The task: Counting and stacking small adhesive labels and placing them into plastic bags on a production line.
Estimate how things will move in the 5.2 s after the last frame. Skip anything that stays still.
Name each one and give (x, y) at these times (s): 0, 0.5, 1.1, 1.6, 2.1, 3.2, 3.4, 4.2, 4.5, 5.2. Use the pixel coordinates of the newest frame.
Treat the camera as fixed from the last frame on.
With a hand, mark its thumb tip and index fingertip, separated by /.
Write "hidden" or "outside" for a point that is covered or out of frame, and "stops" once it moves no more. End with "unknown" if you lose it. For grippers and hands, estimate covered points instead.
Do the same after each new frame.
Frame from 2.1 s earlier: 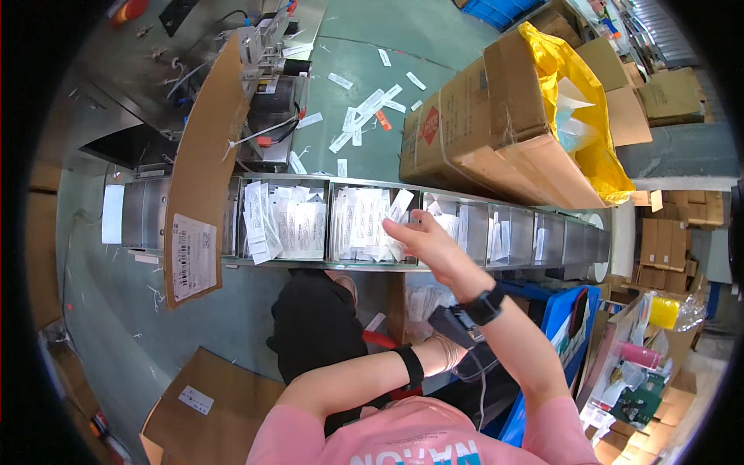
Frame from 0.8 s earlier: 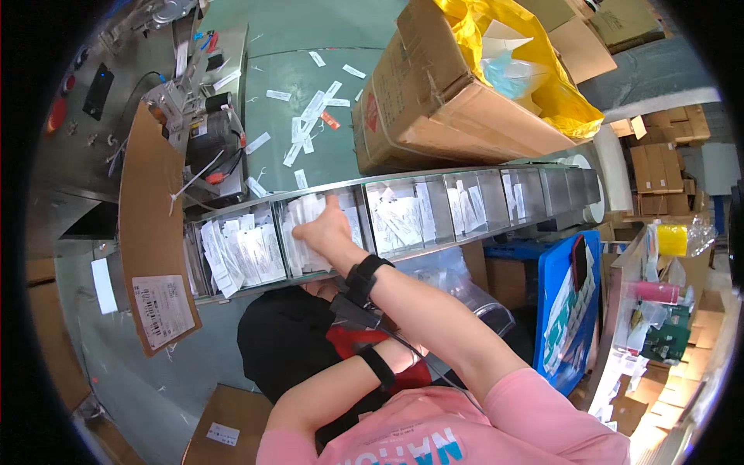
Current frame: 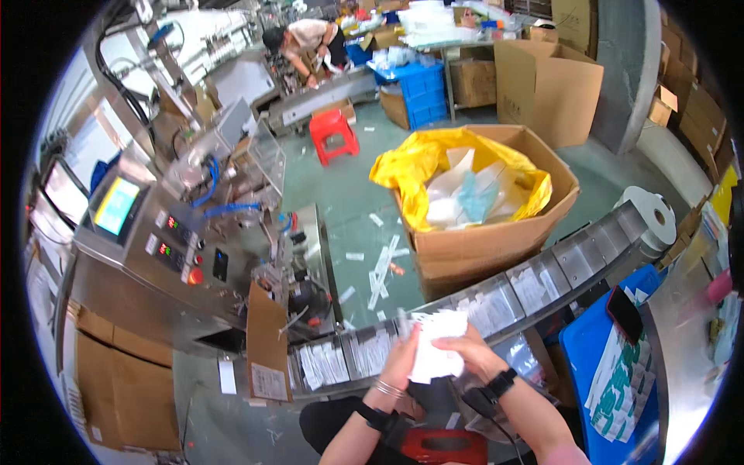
stack of white labels: (438, 344) (572, 365) (613, 355) (611, 357) (608, 369) (610, 368) (612, 373) (551, 380) (543, 383) (538, 390)
left hand: (415, 327)/(427, 334) (571, 352)/(561, 344) (613, 359)/(607, 345) (615, 339)/(613, 329) (616, 348)/(617, 343) (609, 343)/(614, 344) (606, 367)/(608, 348) (524, 390)/(538, 372) (521, 403)/(531, 387) (519, 415)/(519, 410)
right hand: (436, 343)/(432, 322) (573, 371)/(572, 344) (596, 374)/(611, 339) (586, 384)/(617, 352) (585, 388)/(615, 357) (593, 381)/(619, 352) (600, 387)/(619, 347) (557, 382)/(543, 359) (550, 387)/(532, 365) (547, 400)/(527, 370)

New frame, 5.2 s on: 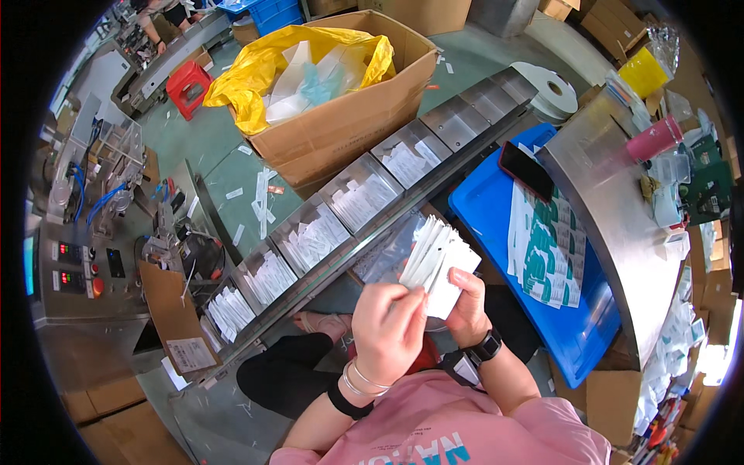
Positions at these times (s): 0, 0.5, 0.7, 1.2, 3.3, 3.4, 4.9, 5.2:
stack of white labels: (439, 266) (439, 291) (437, 291) (434, 288) (479, 258) (473, 261) (482, 278) (477, 278)
left hand: (422, 300)/(419, 293) (422, 296)/(420, 285) (425, 296)/(416, 287) (418, 288)/(397, 294) (401, 223)/(439, 226) (385, 230)/(423, 234) (460, 318)/(453, 310) (455, 323)/(450, 316)
right hand: (455, 276)/(423, 247) (454, 309)/(419, 252) (448, 311)/(419, 252) (444, 303)/(419, 253) (488, 255)/(465, 233) (488, 254)/(459, 236) (518, 263)/(467, 241) (515, 267)/(468, 241)

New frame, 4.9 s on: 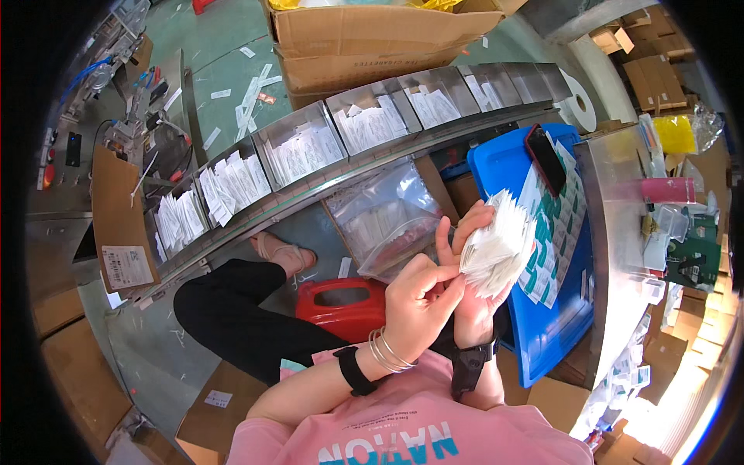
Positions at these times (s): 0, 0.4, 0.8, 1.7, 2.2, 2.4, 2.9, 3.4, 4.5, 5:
stack of white labels: (498, 245) (496, 243) (492, 240) (465, 251) (468, 251) (495, 237) (462, 256) (378, 227) (366, 216) hidden
single white label strip: hidden hidden (448, 275) (440, 271) (436, 268) (408, 238) hidden hidden hidden hidden
left hand: (461, 283)/(457, 272) (456, 288)/(455, 278) (444, 286)/(438, 281) (414, 261)/(413, 256) (417, 281)/(416, 277) (362, 259)/(366, 255) (387, 264)/(373, 247) (382, 260)/(373, 264) (379, 261)/(366, 266) (387, 266)/(374, 272)
right hand: (535, 243)/(491, 200) (534, 245)/(492, 200) (518, 245)/(484, 203) (482, 267)/(451, 217) (479, 261)/(451, 221) (516, 236)/(490, 206) (476, 259)/(459, 228) (372, 245)/(389, 226) (395, 286)/(401, 280) (230, 190)/(262, 171)

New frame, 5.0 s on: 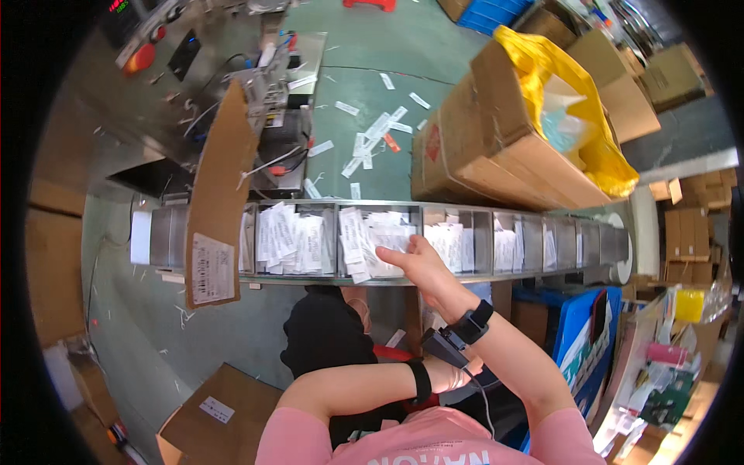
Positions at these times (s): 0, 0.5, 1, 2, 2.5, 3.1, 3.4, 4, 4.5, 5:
stack of white labels: (372, 243) (376, 239) (369, 236) (537, 308) (560, 338) (580, 352) (577, 356) (545, 376) (458, 319) (461, 324)
clear plastic zip bag: hidden hidden hidden hidden hidden (515, 324) (515, 324) (515, 324) (478, 319) (463, 329)
left hand: (464, 362)/(447, 362) (473, 347)/(457, 347) (461, 346)/(446, 340) (509, 279)/(515, 275) (552, 325)/(543, 329) (591, 335)/(586, 334) (587, 349)/(584, 339) (540, 350)/(530, 322) (468, 353)/(469, 349) (482, 296)/(475, 291)
right hand: (379, 248)/(402, 238) (357, 237)/(401, 232) (351, 244)/(381, 228) (543, 318)/(541, 288) (556, 345)/(565, 319) (559, 361)/(591, 343) (557, 367)/(587, 347) (536, 390)/(544, 357) (449, 322)/(469, 316) (447, 335)/(477, 318)

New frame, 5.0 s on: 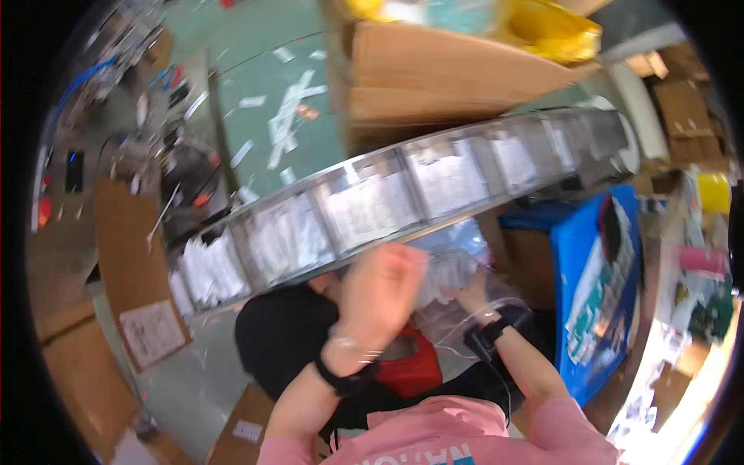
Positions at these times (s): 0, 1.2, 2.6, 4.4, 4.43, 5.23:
stack of white labels: (513, 160) (513, 160) (506, 162) (327, 409) (326, 408) (383, 405)
clear plastic zip bag: (456, 279) (457, 272) (452, 282) (456, 294) stops
left hand: (416, 262)/(407, 258) (463, 284)/(457, 279) (466, 275)/(459, 274) (332, 365)/(303, 335) (332, 362)/(301, 333) (284, 392)/(338, 346)
right hand: (433, 294)/(465, 263) (528, 135)/(536, 150) (488, 140)/(486, 156) (315, 369)/(318, 324) (315, 368)/(317, 323) (354, 395)/(360, 339)

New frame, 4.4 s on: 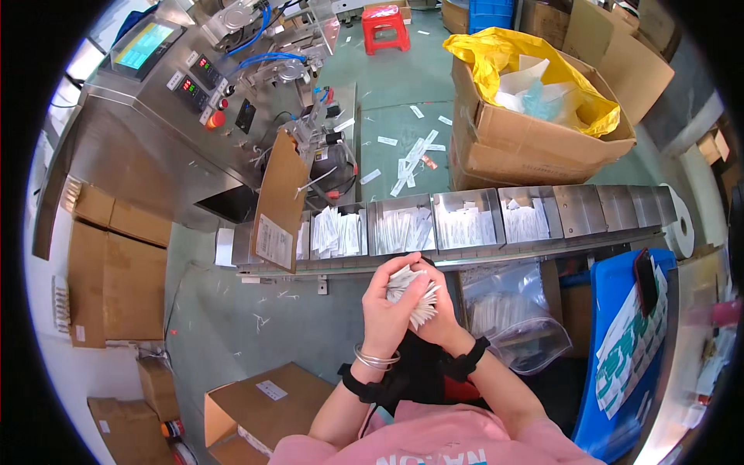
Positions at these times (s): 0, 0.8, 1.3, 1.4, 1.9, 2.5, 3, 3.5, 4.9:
stack of white labels: (412, 296) (447, 306) (507, 317) (502, 313) (510, 296) hidden hidden hidden hidden
stack of white labels: (525, 221) (525, 221) (525, 221) (525, 221) (525, 221) (523, 229) (523, 222) (519, 224) (385, 304)
clear plastic zip bag: (511, 314) (511, 314) (516, 304) (524, 301) (518, 301) (506, 314) (502, 312) (501, 310) (511, 308)
left hand: (422, 282)/(410, 258) (385, 282)/(430, 274) (491, 334)/(487, 329) (492, 333)/(489, 329) (504, 328)/(494, 320) (507, 274)/(500, 273) (510, 272)/(503, 273) (512, 274)/(505, 274) (379, 297)/(386, 283)
right hand: (395, 310)/(417, 268) (420, 330)/(442, 286) (496, 332)/(499, 325) (485, 322)/(493, 314) (494, 337)/(507, 328) (509, 219)/(526, 220) (509, 214)/(526, 222) (502, 214)/(510, 225) (384, 294)/(386, 282)

